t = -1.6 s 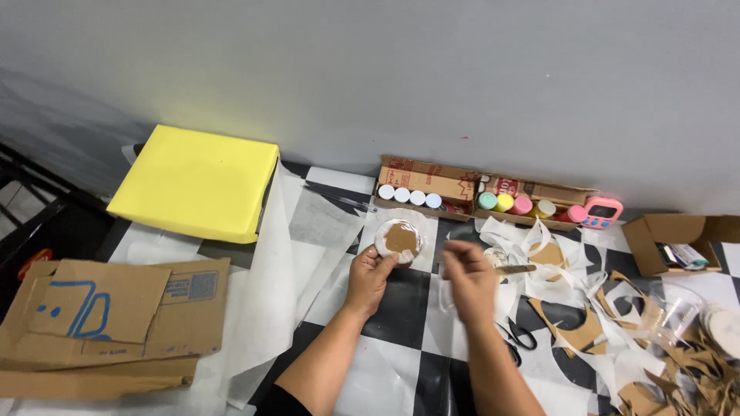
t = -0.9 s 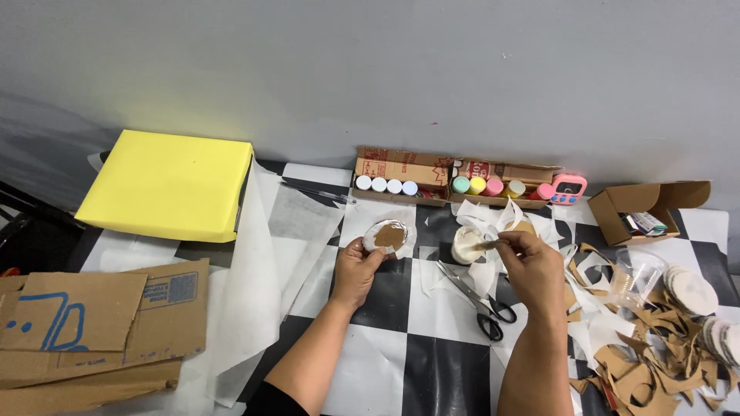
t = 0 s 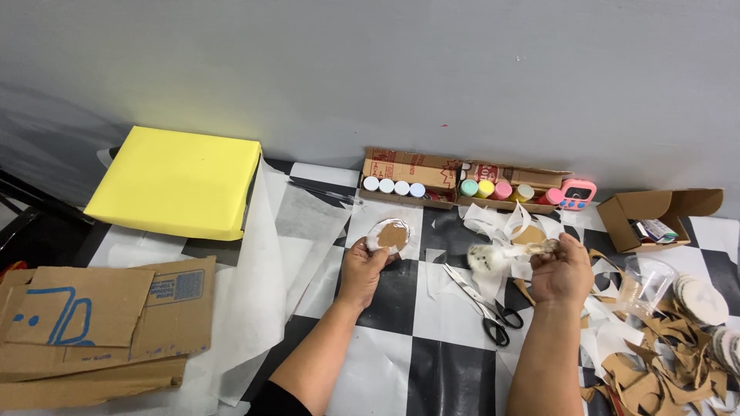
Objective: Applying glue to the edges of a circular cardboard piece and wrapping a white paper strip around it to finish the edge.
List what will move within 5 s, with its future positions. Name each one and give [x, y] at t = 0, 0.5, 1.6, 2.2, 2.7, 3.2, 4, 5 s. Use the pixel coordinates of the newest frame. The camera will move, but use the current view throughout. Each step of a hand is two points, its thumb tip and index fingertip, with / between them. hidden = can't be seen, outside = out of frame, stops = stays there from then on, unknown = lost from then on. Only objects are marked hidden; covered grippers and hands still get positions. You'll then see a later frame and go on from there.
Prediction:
wooden glue spreader stick: [526, 248] [443, 248] [437, 254] [443, 255] [439, 253] [446, 255] hidden hidden
white paper glue cup: [487, 259] [487, 259] [487, 259] [487, 259] [487, 259] [487, 259] [487, 259] [533, 259]
right hand: [562, 241]/[564, 239] [467, 239]/[469, 233] [464, 238]/[466, 233] [468, 239]/[471, 234] [464, 240]/[468, 235] [474, 239]/[477, 233] [498, 242]/[498, 233] [510, 284]/[539, 230]

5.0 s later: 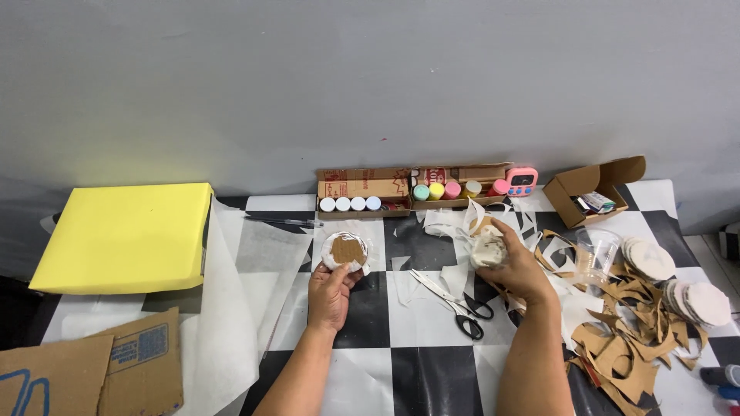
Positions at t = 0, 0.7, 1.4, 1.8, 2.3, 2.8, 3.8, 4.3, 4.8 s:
cardboard circle with white paper edging: [346, 250] [350, 252] [363, 255] [374, 260] [356, 251] [364, 256] [374, 257] [378, 255] [385, 249]
white paper glue cup: [488, 248] [405, 243] [412, 230] stops
left hand: [350, 262]/[343, 248] [357, 262]/[351, 254] [368, 265]/[359, 258] [377, 267]/[369, 270] [359, 264]/[353, 261] [367, 266]/[360, 259] [370, 271]/[366, 275] [344, 259]/[365, 260] [374, 270]/[368, 257]
right hand: [474, 276]/[492, 219] [399, 259]/[400, 252] [373, 268]/[376, 269] [382, 271]/[386, 272] [385, 272]/[381, 268] [381, 265]/[381, 269] [379, 274]/[382, 268] [377, 270]/[384, 265] [385, 266]/[392, 264]

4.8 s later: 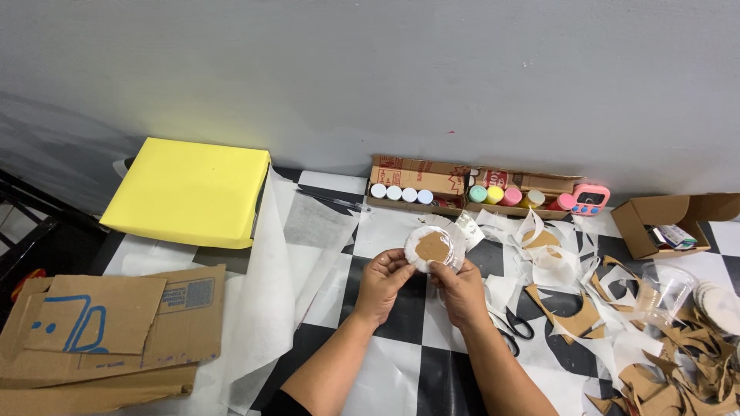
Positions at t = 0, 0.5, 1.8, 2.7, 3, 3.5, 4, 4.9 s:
cardboard circle with white paper edging: [431, 247] [423, 252] [411, 245] [413, 247] [409, 245] [417, 253] [404, 252] [399, 250]
left hand: [417, 266]/[412, 252] [415, 264]/[411, 252] [401, 259]/[395, 254] [406, 264]/[399, 259] [403, 261]/[395, 258] [412, 268]/[404, 264] [416, 260]/[405, 249] [410, 261]/[400, 254]
right hand: [429, 265]/[437, 264] [418, 268]/[424, 266] [418, 260]/[422, 262] [429, 258]/[426, 267] [419, 267]/[419, 265] [425, 266]/[426, 264] [412, 267]/[412, 264] [418, 266]/[416, 267]

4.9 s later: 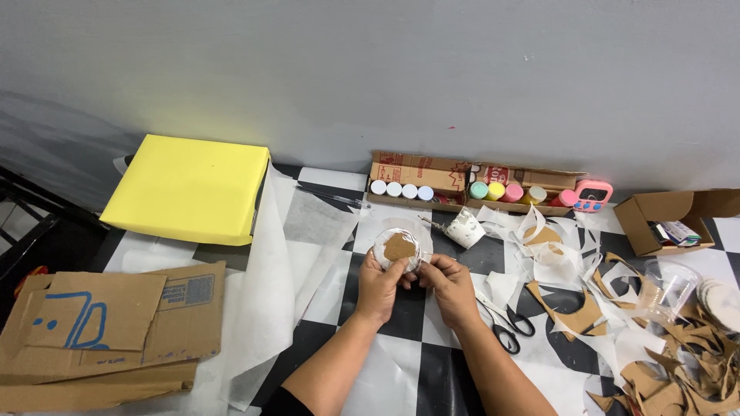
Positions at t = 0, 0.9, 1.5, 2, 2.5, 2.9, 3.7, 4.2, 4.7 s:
cardboard circle with white paper edging: [399, 247] [409, 255] [394, 249] [399, 253] [407, 257] [400, 253] [382, 246] stops
left hand: [410, 258]/[400, 252] [419, 263]/[412, 260] [410, 254]/[405, 255] [414, 262]/[408, 255] [419, 267]/[414, 256] [414, 262]/[409, 257] [399, 248]/[392, 246] [401, 249]/[394, 245] [401, 250]/[388, 251]
right hand: [419, 264]/[416, 264] [423, 265]/[422, 267] [417, 269]/[414, 268] [418, 264]/[417, 267] [420, 265]/[421, 267] [417, 265]/[416, 264] [419, 273]/[416, 250] [413, 278]/[413, 249] [412, 284]/[409, 248]

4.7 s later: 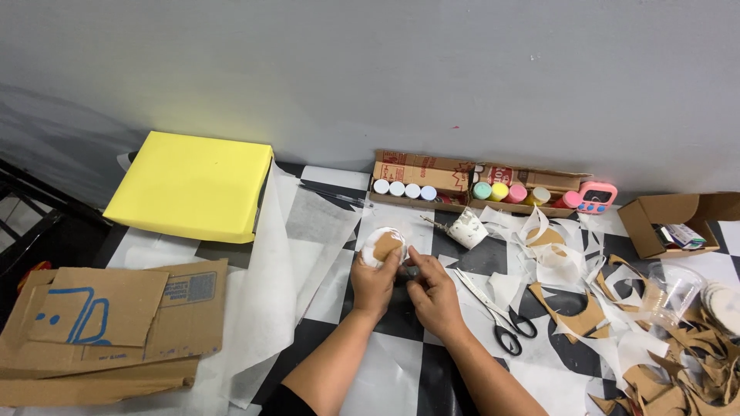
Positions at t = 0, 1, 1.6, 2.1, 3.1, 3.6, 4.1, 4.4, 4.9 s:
cardboard circle with white paper edging: [385, 246] [391, 249] [392, 250] [406, 254] [423, 247] [420, 244] [419, 243] [424, 247] [414, 241]
left hand: [403, 251]/[391, 251] [407, 255]/[399, 249] [409, 255]/[403, 246] [389, 245]/[410, 253] [411, 262]/[410, 252] [410, 263]/[411, 256] [412, 261]/[410, 253] [417, 265]/[414, 258] [411, 260]/[408, 255]
right hand: [415, 284]/[412, 248] [425, 281]/[410, 252] [413, 268]/[411, 264] [420, 264]/[419, 269] [432, 260]/[436, 268] [442, 254]/[437, 263] [427, 262]/[428, 266] [430, 264]/[433, 269] [435, 257]/[429, 261]

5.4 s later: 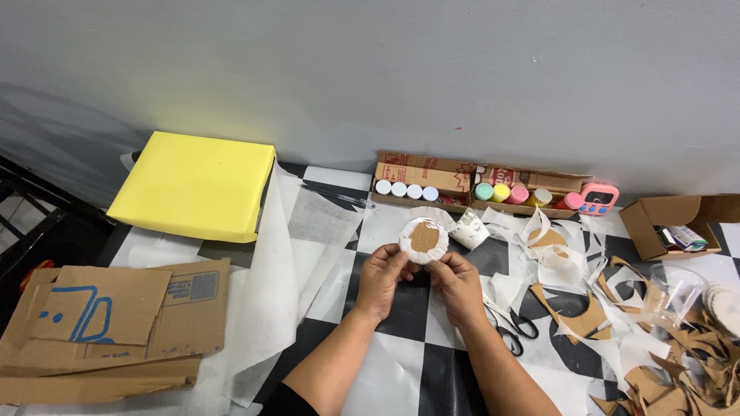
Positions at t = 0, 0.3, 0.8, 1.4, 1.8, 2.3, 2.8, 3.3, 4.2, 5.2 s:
cardboard circle with white paper edging: [424, 239] [426, 242] [427, 247] [421, 250] [425, 248] [404, 240] [416, 282] stops
wooden glue spreader stick: [442, 224] [442, 224] [442, 224] [442, 224] [442, 224] [442, 224] [464, 206] [405, 232] [456, 241] [421, 265]
white paper glue cup: [469, 230] [469, 230] [469, 230] [469, 230] [469, 230] [469, 230] [479, 226] [405, 248] [388, 239] [388, 236]
left hand: [408, 254]/[408, 250] [410, 258]/[408, 251] [403, 251]/[406, 250] [404, 253]/[401, 252] [401, 249]/[405, 250] [392, 251]/[396, 246] [406, 258]/[401, 243] [422, 264]/[403, 237] [397, 254]/[376, 229] [384, 242]/[367, 221]
right hand: [430, 262]/[434, 265] [436, 262]/[439, 265] [438, 266]/[437, 266] [435, 271]/[432, 269] [437, 269]/[435, 269] [452, 250]/[467, 235] [474, 241]/[494, 218] [420, 275]/[426, 244] [485, 244]/[489, 242] [439, 259]/[442, 253]

